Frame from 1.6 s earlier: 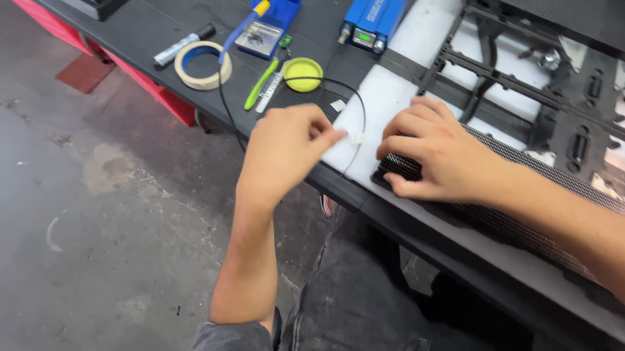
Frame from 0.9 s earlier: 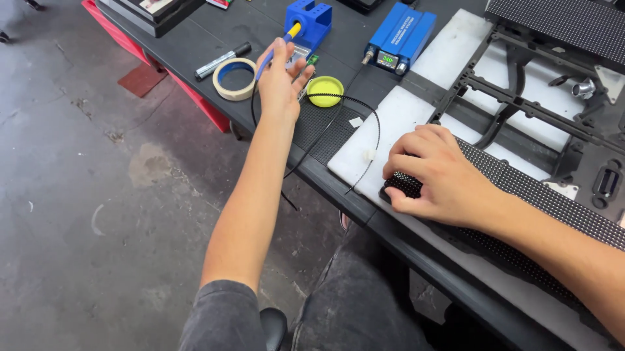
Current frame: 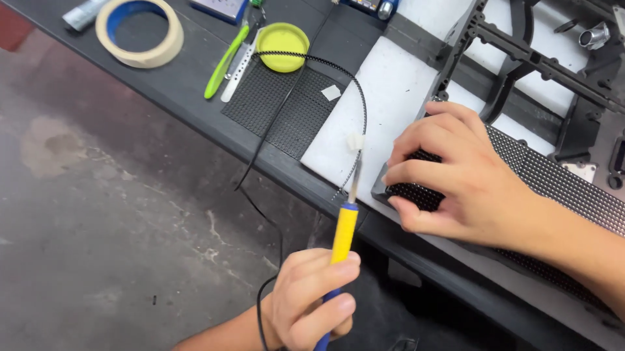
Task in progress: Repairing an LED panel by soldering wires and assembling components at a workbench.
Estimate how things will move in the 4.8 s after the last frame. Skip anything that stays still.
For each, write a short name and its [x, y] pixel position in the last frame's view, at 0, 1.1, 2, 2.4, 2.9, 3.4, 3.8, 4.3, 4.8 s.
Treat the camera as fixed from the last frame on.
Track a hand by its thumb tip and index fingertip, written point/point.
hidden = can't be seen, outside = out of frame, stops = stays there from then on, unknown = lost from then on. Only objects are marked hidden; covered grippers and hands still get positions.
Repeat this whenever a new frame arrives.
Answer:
blue and yellow soldering iron: [341, 249] [331, 218] [361, 233] [361, 228] [225, 166] [194, 47] [214, 37] [220, 31] [189, 21]
perforated metal tweezers: [240, 70] [240, 70] [240, 70] [240, 70] [240, 70] [240, 70] [251, 49] [254, 41] [243, 27]
left hand: [342, 313]/[344, 301] [352, 269]/[353, 257] [380, 280]/[386, 275] [382, 271]/[386, 271] [250, 204]/[252, 198] [238, 77]/[225, 68] [243, 73]/[234, 57] [238, 57]/[238, 56] [216, 57]/[224, 44]
right hand: [390, 199]/[393, 185] [394, 194]/[390, 185] [383, 187]/[386, 175] [389, 184]/[388, 179] [389, 193]/[391, 181] [399, 201]/[397, 181] [405, 202]/[406, 186] [410, 210]/[412, 191] [426, 189]/[417, 157]

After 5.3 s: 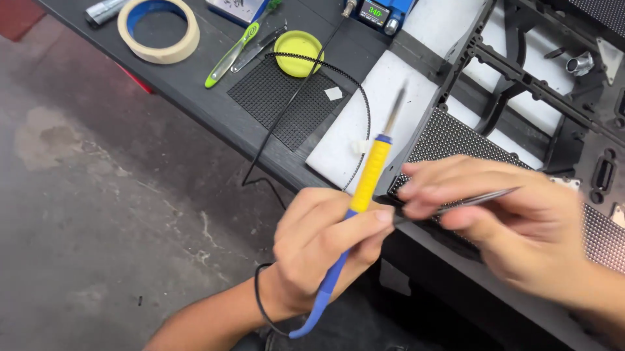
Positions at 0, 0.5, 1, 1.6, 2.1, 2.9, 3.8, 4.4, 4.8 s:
blue and yellow soldering iron: [364, 190] [347, 159] [359, 151] [357, 150] [356, 151] [330, 255] [347, 244] [338, 181] [343, 175]
perforated metal tweezers: [459, 204] [441, 172] [436, 171] [433, 173] [429, 173] [424, 174] [412, 174] [418, 174] [420, 172]
left hand: [385, 223]/[384, 216] [373, 194]/[362, 171] [380, 177]/[370, 163] [377, 176]/[370, 163] [376, 175]/[366, 161] [328, 262]/[337, 255] [353, 260]/[362, 246] [367, 186]/[364, 175] [368, 175]/[368, 169]
right hand: [455, 219]/[426, 195] [426, 185]/[405, 162] [421, 177]/[403, 158] [418, 178]/[402, 157] [418, 178]/[401, 157] [414, 179]/[397, 159] [409, 178]/[385, 159] [415, 177]/[390, 159] [415, 176]/[393, 156]

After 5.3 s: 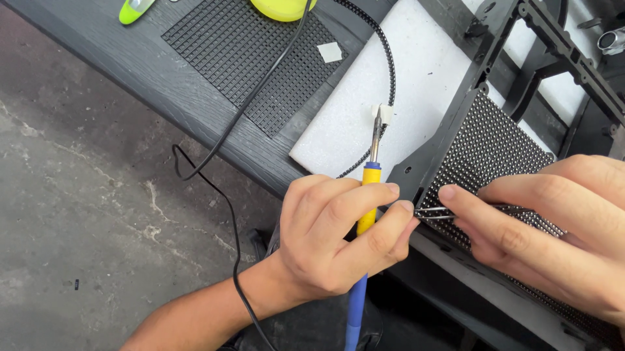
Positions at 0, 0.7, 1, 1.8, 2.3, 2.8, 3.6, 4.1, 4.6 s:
blue and yellow soldering iron: [367, 212] [364, 210] [360, 214] [350, 305] [352, 294] stops
perforated metal tweezers: [473, 210] [467, 207] [466, 207] [456, 206] [451, 207] stops
left hand: [408, 218]/[406, 210] [405, 215]/[402, 207] [396, 220]/[399, 213] [356, 339]/[374, 302] [355, 327]/[368, 294] [354, 321]/[365, 291] [352, 323]/[363, 293] [355, 323]/[366, 294] [350, 324]/[365, 303]
right hand: [472, 219]/[444, 187] [470, 219]/[442, 189] [468, 213]/[437, 191] [462, 213]/[433, 190] [455, 211]/[425, 191] [451, 204]/[422, 192] [451, 207]/[422, 195] stops

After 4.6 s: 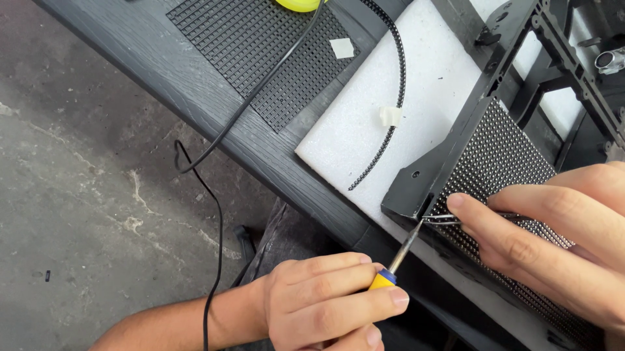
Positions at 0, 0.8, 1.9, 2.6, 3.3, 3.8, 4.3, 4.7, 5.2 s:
blue and yellow soldering iron: [373, 300] [363, 296] [313, 200] [384, 151] [399, 137] [391, 137] stops
perforated metal tweezers: [481, 217] [483, 218] [499, 218] [515, 193] [516, 210] [515, 210] [509, 204] [508, 204] [504, 207]
left hand: [374, 331]/[389, 310] [363, 330]/[370, 322] [293, 191]/[290, 149] [376, 117]/[374, 110] [399, 96]/[394, 92] [389, 96]/[386, 92] [387, 92]/[384, 89] [390, 93]/[387, 93] [388, 96]/[385, 95]
right hand: [482, 219]/[453, 201] [487, 226]/[457, 200] [492, 237]/[470, 203] [512, 192]/[493, 168] [504, 217]/[497, 191] [495, 209]/[487, 187] [498, 211]/[483, 184] [498, 215]/[484, 185] [503, 223]/[477, 184]

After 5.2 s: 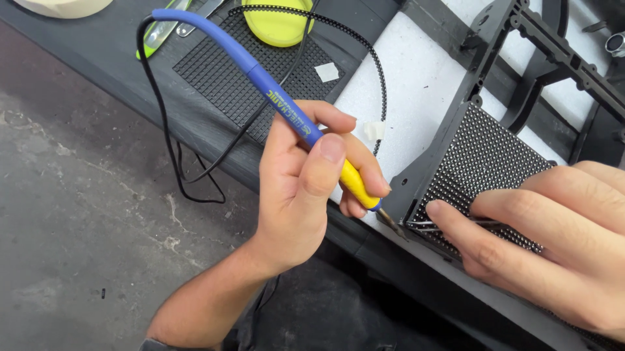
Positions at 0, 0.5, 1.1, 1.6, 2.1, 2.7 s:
blue and yellow soldering iron: [346, 173] [339, 174] [335, 175] [335, 174] [337, 173] [335, 153]
perforated metal tweezers: [463, 224] [454, 224] [450, 221] [451, 220] stops
left hand: [334, 139]/[341, 133] [326, 142]/[340, 133] [321, 144]/[336, 132] [321, 142]/[336, 134] [324, 141]/[338, 133] [312, 120]/[340, 75]
right hand: [463, 240]/[438, 203] [462, 244]/[429, 205] [464, 242]/[425, 201] [462, 245]/[423, 199] [464, 244]/[424, 202] [468, 243]/[429, 198]

